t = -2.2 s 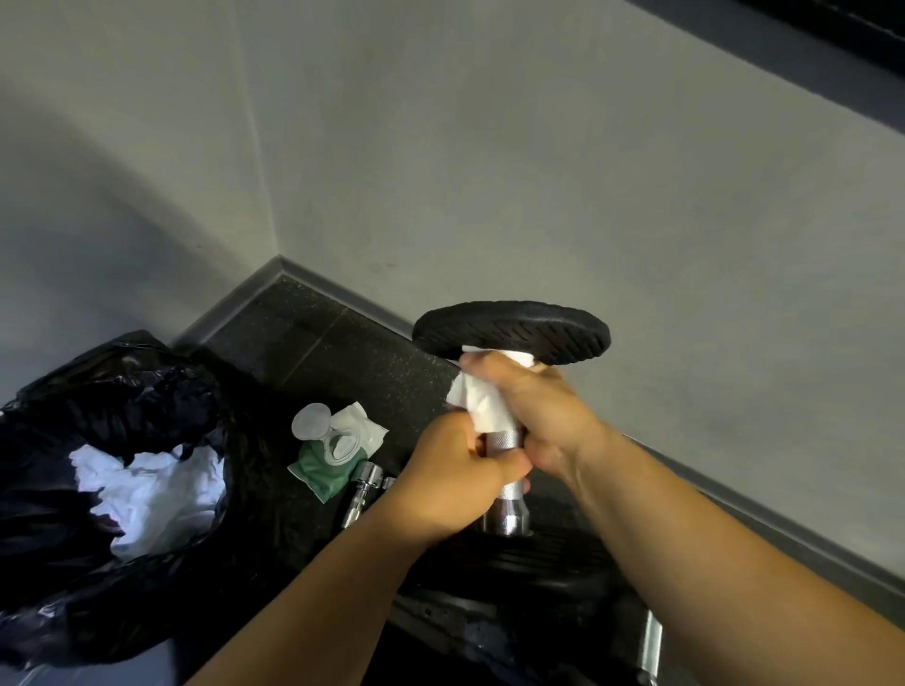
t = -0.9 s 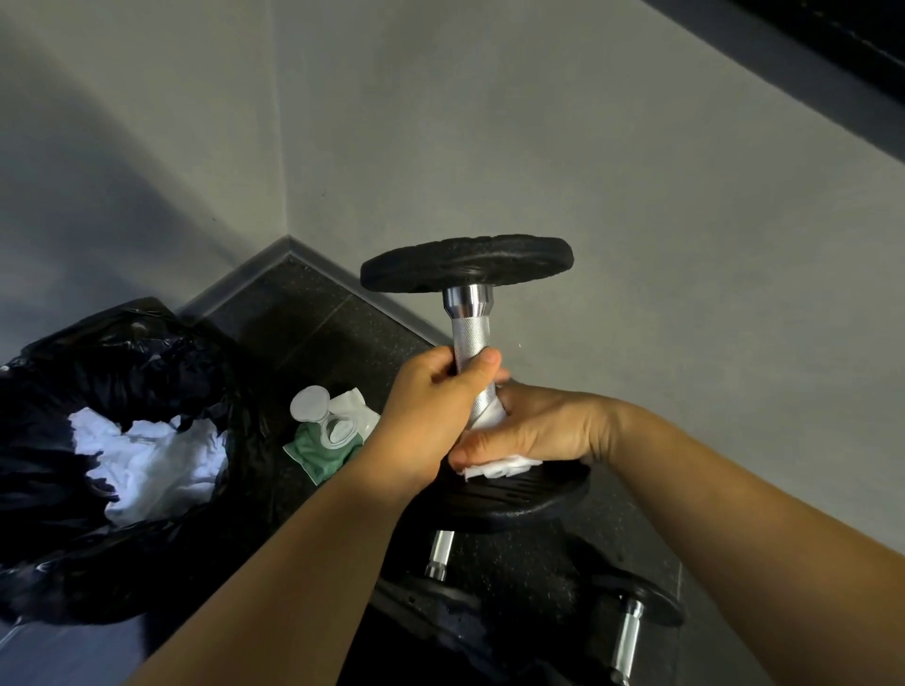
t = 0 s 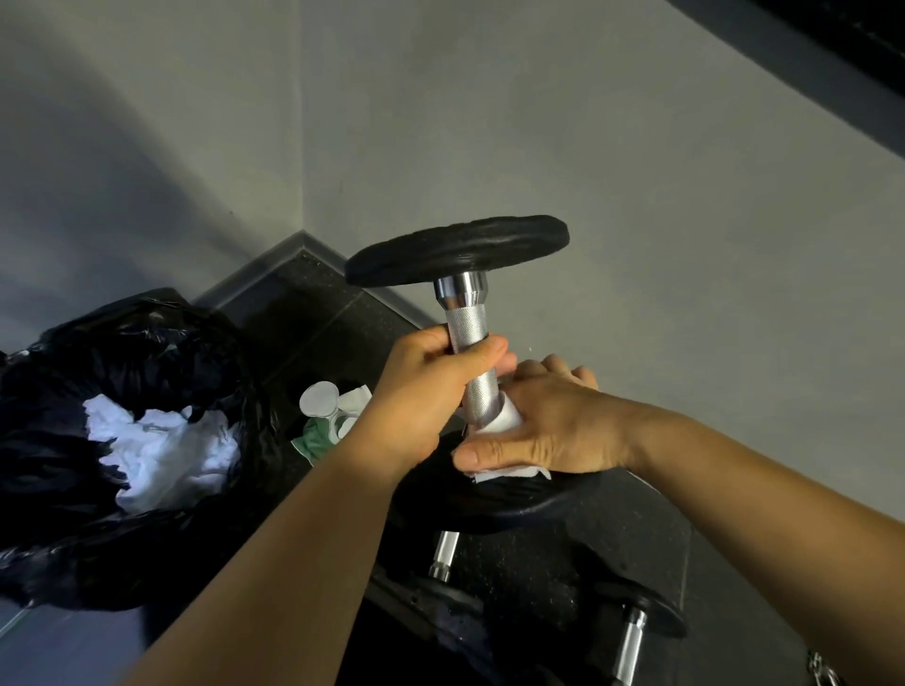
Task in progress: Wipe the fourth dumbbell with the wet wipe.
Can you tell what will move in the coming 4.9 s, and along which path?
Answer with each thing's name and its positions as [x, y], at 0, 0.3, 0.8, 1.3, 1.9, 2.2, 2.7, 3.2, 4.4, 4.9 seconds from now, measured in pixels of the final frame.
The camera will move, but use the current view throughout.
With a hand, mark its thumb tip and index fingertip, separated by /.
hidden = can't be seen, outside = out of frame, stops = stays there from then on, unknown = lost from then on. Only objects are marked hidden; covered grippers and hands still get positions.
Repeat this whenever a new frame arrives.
black 2 kg dumbbell with chrome handle: [474, 361] [468, 365] [469, 380] [483, 373] [475, 375] [490, 381] [491, 403] [489, 411] [501, 487] [664, 570]
white wet wipe: [503, 446] [501, 449] [467, 466] [482, 460] [474, 458] [510, 450] [558, 354] [479, 402] [601, 400] [824, 457]
left hand: [500, 345]/[502, 346] [495, 347]/[497, 346] [500, 356]/[493, 354] [520, 354]/[514, 355] [506, 357]/[511, 353] [519, 333]/[533, 341] [473, 311]/[527, 346] [470, 318]/[523, 358] [477, 371]/[547, 425] [679, 435]/[665, 474]
right hand: [453, 454]/[468, 430] [489, 451]/[485, 446] [443, 436]/[476, 419] [458, 446]/[459, 422] [469, 473]/[441, 442] [516, 468]/[479, 449] [546, 341]/[551, 344] [488, 439]/[458, 412] [606, 399]/[594, 402] [869, 464]/[847, 445]

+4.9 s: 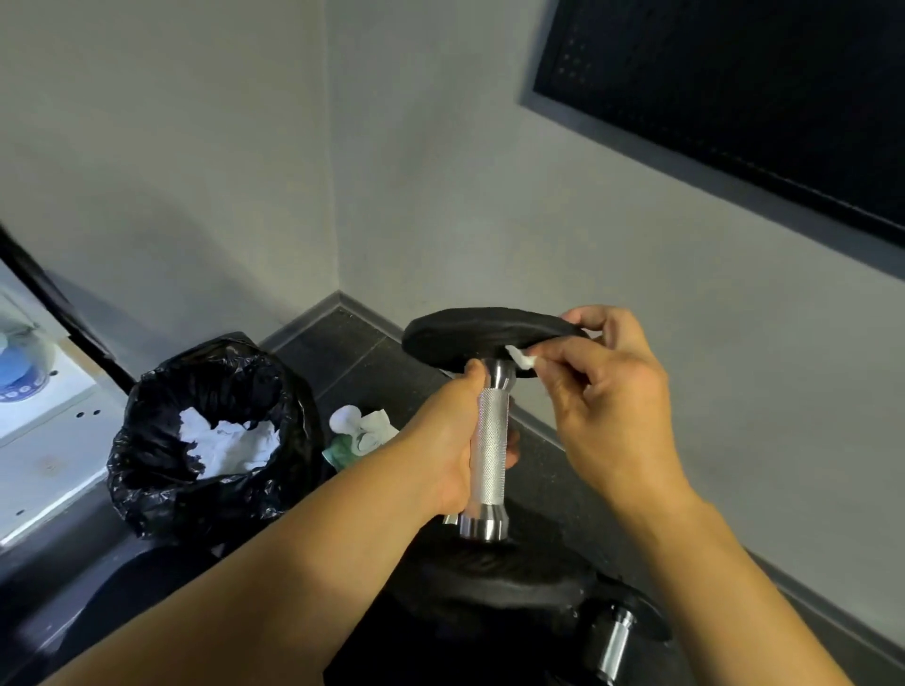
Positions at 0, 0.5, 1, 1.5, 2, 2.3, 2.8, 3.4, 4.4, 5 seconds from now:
black 2 kg dumbbell with chrome handle: [489, 446] [555, 446] [573, 451] [574, 442] [591, 458] [584, 440] [576, 417] [571, 419] [583, 448] [563, 412]
white wet wipe: [522, 358] [572, 380] [589, 372] [675, 390] [672, 359] [669, 329] [589, 477] [580, 481] [567, 481] [610, 440]
left hand: [481, 364]/[503, 400] [549, 337]/[587, 370] [581, 325]/[611, 363] [561, 316]/[623, 377] [582, 335]/[653, 406] [587, 320]/[626, 388] [573, 306]/[621, 361] [586, 311]/[626, 366] [652, 345]/[632, 392] [612, 306]/[586, 339]
right hand: [543, 360]/[530, 351] [581, 413]/[561, 395] [591, 396]/[568, 390] [686, 398]/[676, 393] [682, 352]/[674, 347] [706, 330]/[692, 322] [596, 505]/[583, 506] [576, 488]/[567, 487] [577, 477]/[578, 486] [598, 436]/[614, 452]

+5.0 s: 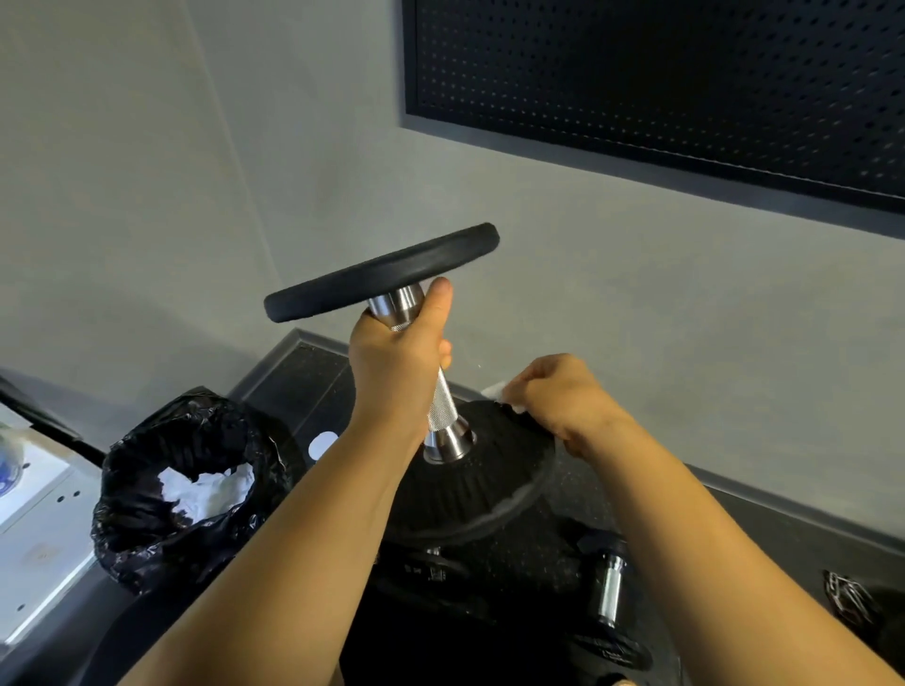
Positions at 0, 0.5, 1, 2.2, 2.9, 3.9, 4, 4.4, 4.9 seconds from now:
black 2 kg dumbbell with chrome handle: [427, 376] [406, 386] [423, 398] [414, 388] [428, 398] [413, 386] [402, 389] [379, 384] [367, 382]
white wet wipe: [501, 395] [444, 467] [464, 432] [455, 455] [473, 409] [477, 398] [479, 395] [523, 339] [480, 339]
left hand: [446, 284]/[431, 314] [432, 295]/[396, 328] [469, 316]/[417, 338] [436, 311]/[408, 334] [472, 323]/[428, 353] [434, 311]/[399, 337] [416, 315]/[380, 340] [370, 330]/[349, 358] [349, 331]/[342, 346]
right hand: [492, 393]/[505, 403] [453, 457]/[450, 458] [449, 428]/[456, 429] [462, 440]/[462, 442] [463, 410]/[469, 423] [473, 395]/[480, 400] [475, 395]/[478, 399] [527, 327]/[528, 343] [496, 335]/[488, 353]

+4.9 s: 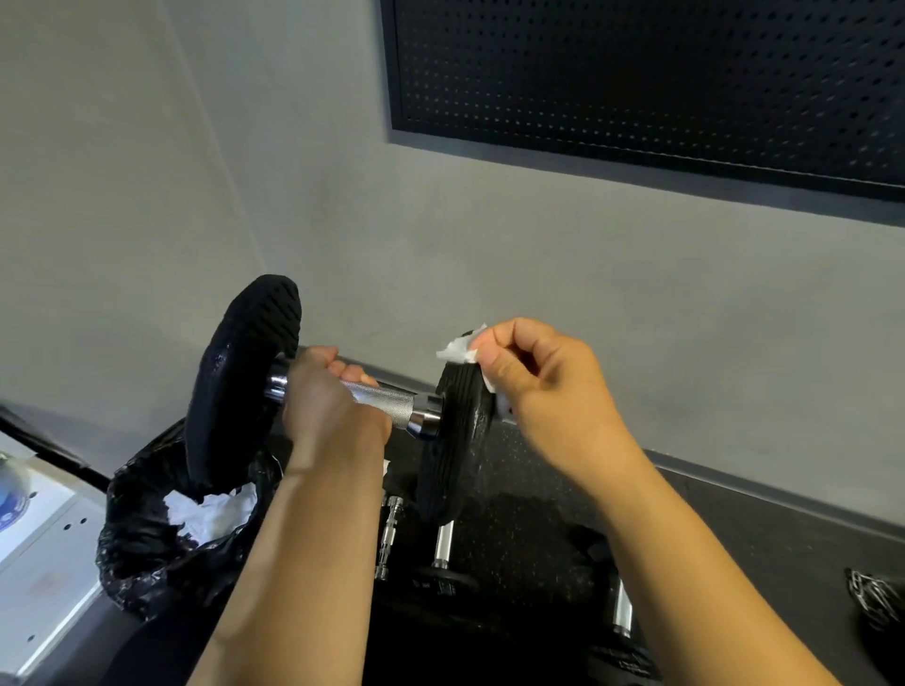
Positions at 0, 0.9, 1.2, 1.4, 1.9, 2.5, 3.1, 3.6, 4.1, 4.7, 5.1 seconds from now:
black 2 kg dumbbell with chrome handle: [358, 399] [339, 389] [357, 407] [368, 410] [373, 364] [388, 391] [401, 387] [404, 397] [394, 377] [394, 399] [422, 421]
white wet wipe: [464, 351] [435, 379] [462, 318] [493, 334] [522, 401] [508, 326] [525, 414] [527, 348] [517, 465] [528, 402] [534, 366]
left hand: [338, 348]/[330, 364] [333, 346]/[310, 370] [355, 361]/[328, 394] [369, 361]/[342, 388] [361, 329]/[352, 351] [379, 348]/[359, 381] [389, 349]/[373, 390] [393, 357]/[375, 393] [375, 337]/[362, 377] [386, 353]/[370, 380] [432, 368]/[408, 377]
right hand: [480, 347]/[472, 365] [448, 355]/[447, 374] [466, 289]/[468, 313] [482, 315]/[478, 330] [517, 377]/[508, 386] [517, 314]/[509, 331] [534, 394]/[527, 408] [537, 336]/[531, 350] [530, 433]/[520, 458] [545, 340]/[539, 365] [566, 335]/[556, 353]

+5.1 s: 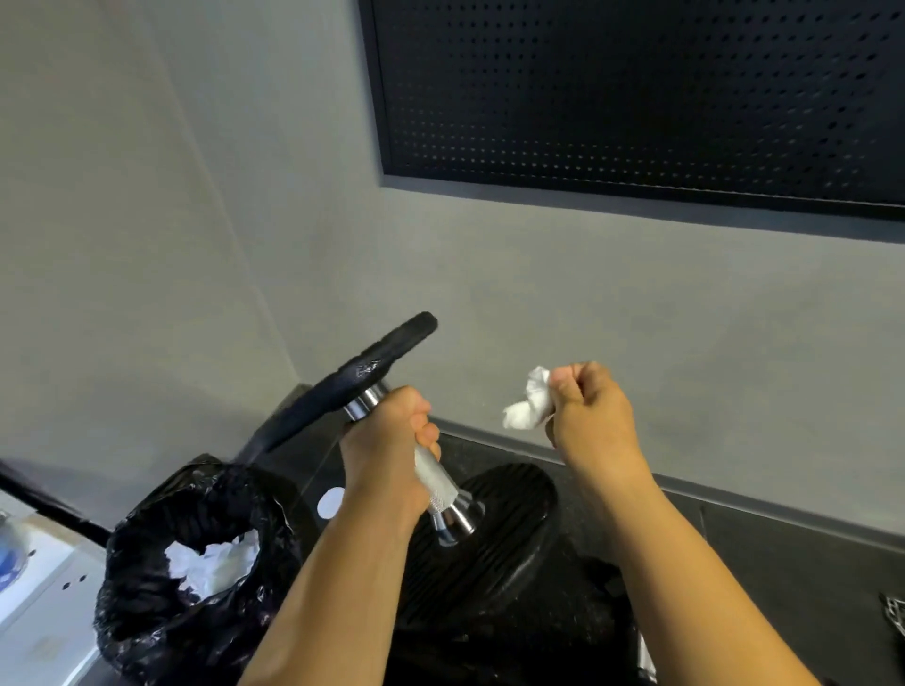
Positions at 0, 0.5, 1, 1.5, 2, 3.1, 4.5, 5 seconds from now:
black 2 kg dumbbell with chrome handle: [419, 464] [451, 486] [470, 491] [484, 490] [492, 509] [512, 508] [482, 511] [476, 516]
white wet wipe: [529, 402] [471, 383] [489, 388] [508, 384] [510, 406] [524, 420] [548, 392] [470, 422]
left hand: [427, 409]/[403, 420] [468, 427]/[468, 425] [505, 440]/[499, 432] [521, 425]/[512, 428] [525, 462]/[533, 446] [563, 474]/[548, 445] [510, 475]/[497, 467] unknown
right hand: [559, 369]/[550, 387] [472, 389]/[461, 374] [483, 400]/[486, 384] [520, 385]/[517, 360] [502, 414]/[510, 395] [523, 427]/[539, 417] [557, 377]/[539, 376] [479, 385]/[470, 383]

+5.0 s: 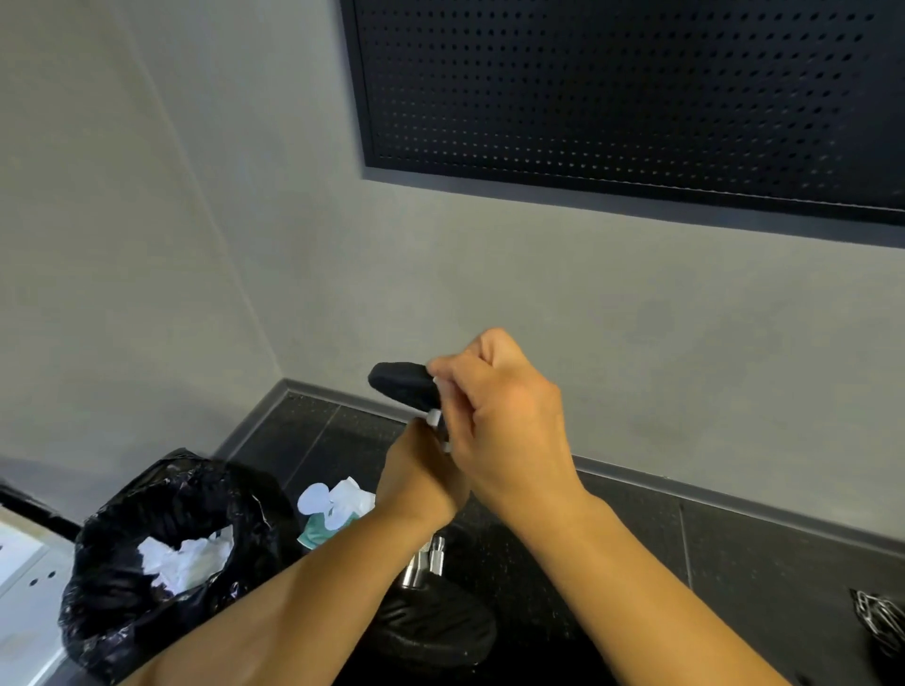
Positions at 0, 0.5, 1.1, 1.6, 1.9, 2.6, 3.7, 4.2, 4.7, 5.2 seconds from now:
black 2 kg dumbbell with chrome handle: [444, 512] [438, 517] [457, 518] [445, 500] [440, 507] [438, 511] [412, 523] [402, 533] [407, 538] [394, 547]
white wet wipe: [434, 416] [497, 384] [547, 409] [532, 375] [522, 382] [511, 388] [537, 391] [498, 447] [493, 437] [434, 430]
right hand: [445, 379]/[435, 377] [504, 381]/[498, 387] [554, 400]/[532, 392] [515, 379]/[512, 353] [508, 388]/[499, 353] [496, 401]/[486, 379] [532, 385]/[526, 415] [489, 446]/[502, 459] [492, 427]/[504, 443] [423, 412]/[430, 433]

